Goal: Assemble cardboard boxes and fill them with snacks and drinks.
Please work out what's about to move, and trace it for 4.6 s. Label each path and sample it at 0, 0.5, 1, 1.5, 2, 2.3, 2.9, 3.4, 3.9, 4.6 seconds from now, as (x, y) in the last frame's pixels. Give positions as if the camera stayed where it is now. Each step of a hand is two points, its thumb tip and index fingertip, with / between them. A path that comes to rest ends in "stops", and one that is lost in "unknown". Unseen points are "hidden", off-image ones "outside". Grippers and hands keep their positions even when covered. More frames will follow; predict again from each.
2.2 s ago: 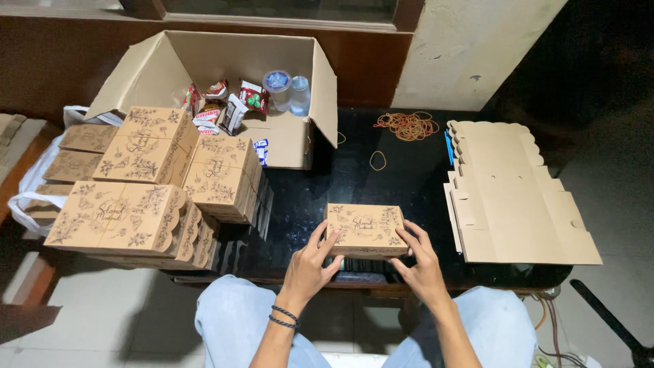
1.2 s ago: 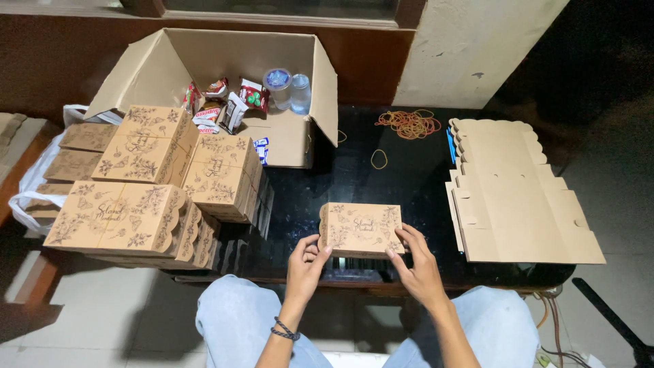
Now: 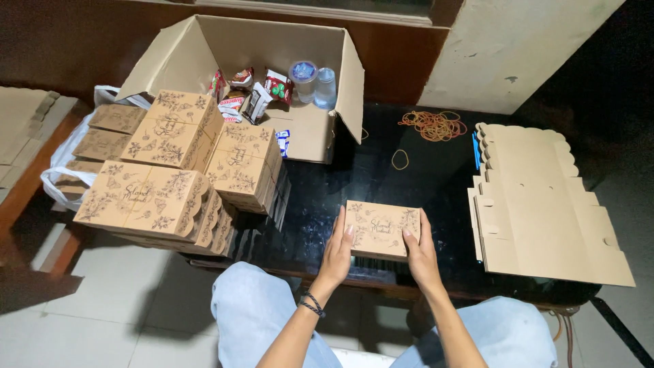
yellow rubber band: (400, 159) (400, 159) (400, 159) (400, 159) (400, 159) (400, 159) (400, 157) (400, 155) (394, 180) (380, 237)
left hand: (350, 230)/(343, 208) (351, 231)/(336, 200) (356, 236)/(347, 199) (358, 236)/(345, 201) (354, 234)/(355, 211) (358, 235)/(348, 208) (407, 164)/(405, 145) (389, 160)/(390, 165) (382, 162)/(387, 160) (382, 248)/(389, 228)
right hand: (407, 230)/(422, 208) (404, 231)/(418, 208) (397, 236)/(412, 213) (404, 232)/(415, 214) (404, 231)/(417, 215) (408, 229)/(421, 215) (453, 223)/(459, 213) (460, 226)/(461, 214) (459, 226)/(456, 214) (443, 234)/(457, 219)

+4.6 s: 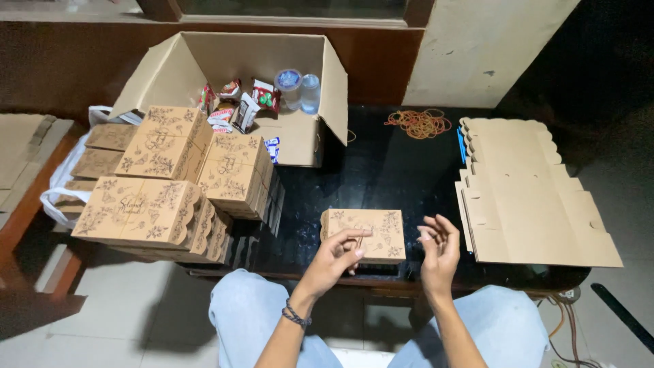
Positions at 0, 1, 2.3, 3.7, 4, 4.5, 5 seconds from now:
floral printed kraft snack box: (366, 234) (366, 234) (366, 234) (362, 250) (360, 250) (361, 254) (359, 256)
yellow rubber band: (360, 241) (367, 248) (389, 221) (397, 230) (396, 230) (379, 247) (375, 246)
left hand: (363, 251)/(370, 231) (342, 228)/(353, 230) (360, 200)/(369, 201) (373, 219)/(388, 218) (375, 215)/(372, 227) (365, 212)/(371, 222) (358, 222)/(354, 228)
right hand: (426, 233)/(439, 217) (397, 257)/(392, 256) (376, 274)/(413, 245) (373, 277)/(419, 240) (372, 271)/(419, 239) (381, 266)/(397, 228) (384, 263)/(383, 243)

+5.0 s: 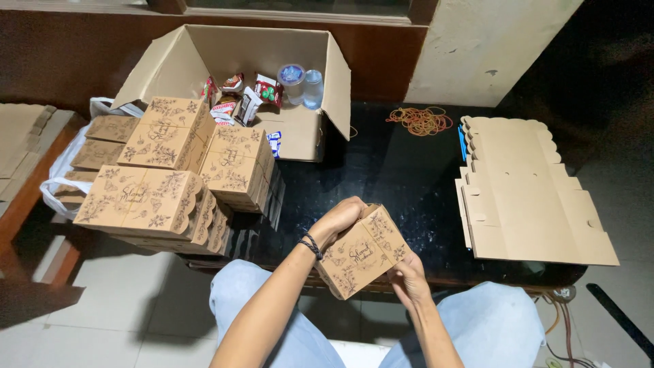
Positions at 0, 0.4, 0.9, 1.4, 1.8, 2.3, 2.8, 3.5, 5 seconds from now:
floral printed kraft snack box: (362, 251) (364, 248) (362, 229) (353, 235) (353, 236) (349, 236) (347, 235) (349, 234) (355, 237)
yellow rubber band: (377, 241) (349, 226) stops
left hand: (362, 217)/(358, 222) (355, 215)/(358, 216) (347, 243)/(333, 208) (355, 280)/(329, 216) (352, 277)/(365, 247) (361, 288)/(367, 247) (352, 270)/(367, 251) (356, 280)/(353, 236) (330, 233)/(335, 212)
right hand: (386, 259)/(385, 240) (394, 244)/(385, 242) (387, 229)/(379, 216) (378, 251)/(378, 232) (380, 266)/(380, 240) (365, 265)/(373, 243) (364, 278)/(368, 255) (362, 279)/(374, 278) (377, 243)/(379, 226)

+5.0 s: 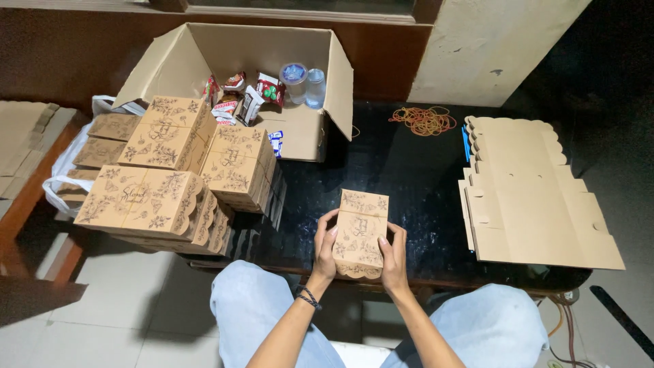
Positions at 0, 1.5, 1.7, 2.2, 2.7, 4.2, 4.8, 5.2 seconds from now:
floral printed kraft snack box: (362, 232) (366, 235) (365, 235) (366, 235) (366, 229) (358, 230) (337, 231) (308, 211)
left hand: (336, 228)/(341, 208) (334, 228)/(340, 213) (338, 229)/(343, 214) (371, 268)/(342, 211) (369, 264)/(342, 215) (340, 251)/(312, 244) (327, 246)/(314, 243) (291, 230)/(293, 217)
right hand: (382, 239)/(385, 222) (397, 239)/(393, 229) (389, 238)/(387, 226) (388, 243)/(386, 226) (386, 247)/(390, 226) (369, 253)/(390, 230) (380, 246)/(392, 228) (389, 242)/(395, 228)

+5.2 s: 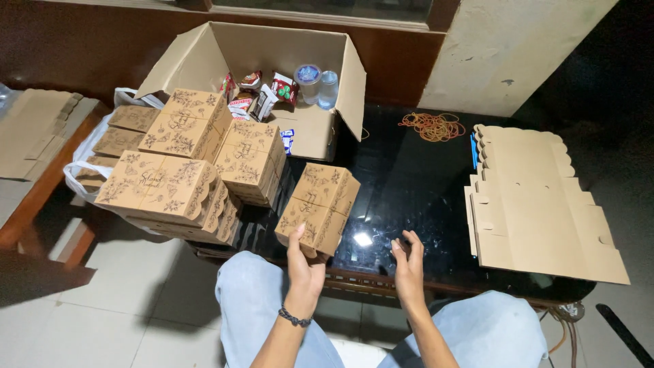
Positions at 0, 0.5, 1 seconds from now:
floral printed kraft snack box: (318, 209) (246, 143) (247, 143)
left hand: (300, 226)/(302, 214) (244, 163)/(218, 165) (248, 152)/(221, 199)

